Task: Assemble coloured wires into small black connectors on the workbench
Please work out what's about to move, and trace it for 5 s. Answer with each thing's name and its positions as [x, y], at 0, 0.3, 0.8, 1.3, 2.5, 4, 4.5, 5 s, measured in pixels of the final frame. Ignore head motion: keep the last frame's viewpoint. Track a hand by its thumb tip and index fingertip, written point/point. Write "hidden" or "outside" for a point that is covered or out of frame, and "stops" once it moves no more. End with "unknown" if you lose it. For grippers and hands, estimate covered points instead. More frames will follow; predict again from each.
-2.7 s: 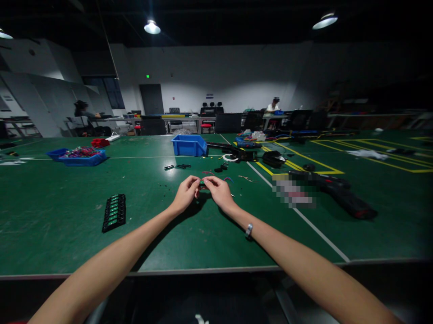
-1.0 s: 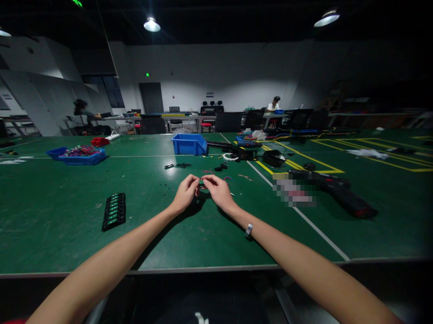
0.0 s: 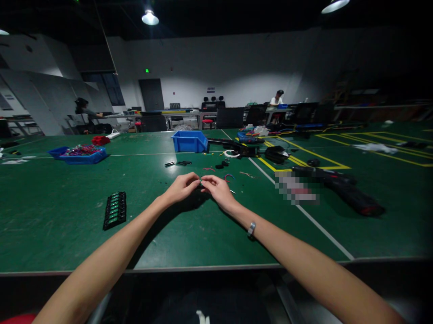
small black connector with green circuit board: [201, 184] [201, 191] [202, 193] [201, 198] [202, 224] stops
screwdriver with green and black handle: [230, 190] [230, 190] [230, 190] hidden [206, 180] [215, 191] stops
left hand: [201, 182]/[201, 184] [202, 192]/[200, 193] [202, 198]/[199, 197] [199, 203]/[199, 202] [198, 245]/[204, 229] [203, 237]/[198, 224] [203, 236]/[206, 222] [202, 236]/[204, 219]
right hand: [202, 182]/[201, 179] [201, 188]/[200, 184] [202, 194]/[197, 191] [209, 183]/[205, 181] [203, 183]/[206, 170] [205, 179]/[214, 190] [199, 183]/[207, 194] [198, 186]/[206, 198]

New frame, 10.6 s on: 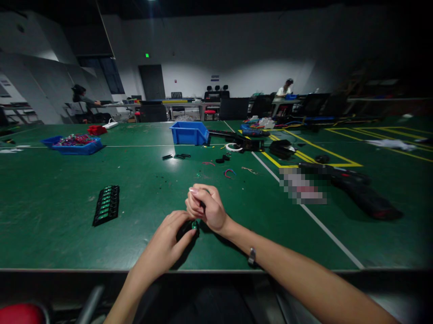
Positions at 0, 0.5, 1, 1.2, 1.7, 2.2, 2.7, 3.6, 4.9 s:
screwdriver with green and black handle: [202, 204] [201, 204] [200, 205] [201, 204] [199, 208] [198, 211] [221, 187] [202, 205] [200, 208]
right hand: [191, 189]/[201, 206] [191, 190]/[201, 207] [190, 190]/[200, 207] [189, 190]/[200, 207] [186, 195]/[199, 210] [185, 198]/[198, 213] [215, 164]/[219, 181] [190, 190]/[201, 206] [189, 193]/[201, 210]

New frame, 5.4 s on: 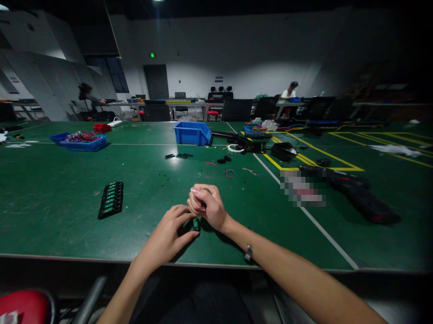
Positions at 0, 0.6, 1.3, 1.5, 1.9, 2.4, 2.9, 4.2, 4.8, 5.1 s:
small black connector with green circuit board: [196, 225] [204, 208] [199, 194] stops
screwdriver with green and black handle: [202, 202] [215, 175] [213, 177] [232, 188] stops
left hand: [199, 234]/[203, 215] [195, 215]/[211, 208] [191, 196]/[207, 193] [192, 187]/[201, 187] [206, 191]/[205, 191] [196, 175]/[193, 184] [195, 175]/[195, 180] [187, 172]/[202, 178] [196, 179]/[208, 178] [199, 180]/[208, 184]
right hand: [193, 189]/[202, 205] [206, 173]/[208, 167] [212, 180]/[212, 174] [213, 177]/[212, 174] [204, 180]/[200, 178] [201, 176]/[205, 188] [203, 175]/[203, 181] [203, 175]/[203, 191] [197, 180]/[205, 192] [199, 180]/[203, 190]

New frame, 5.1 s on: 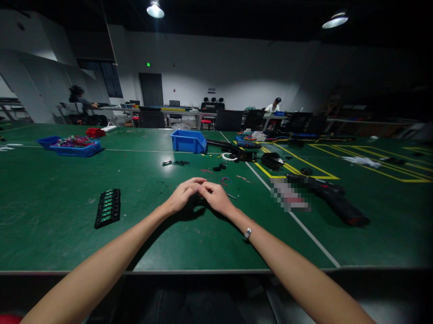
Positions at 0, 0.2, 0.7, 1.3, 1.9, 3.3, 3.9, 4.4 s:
left hand: [199, 187]/[208, 191] [206, 195]/[210, 193] [208, 200]/[210, 195] [209, 199]/[213, 189] [210, 203]/[215, 185] [188, 175]/[194, 176] [193, 182]/[195, 170] [192, 183]/[196, 174]
right hand: [199, 187]/[202, 197] [196, 191]/[206, 198] [201, 184]/[203, 198] [202, 181]/[201, 194] [208, 176]/[204, 188] [206, 177]/[200, 182] [197, 189]/[194, 188] [196, 191]/[195, 189]

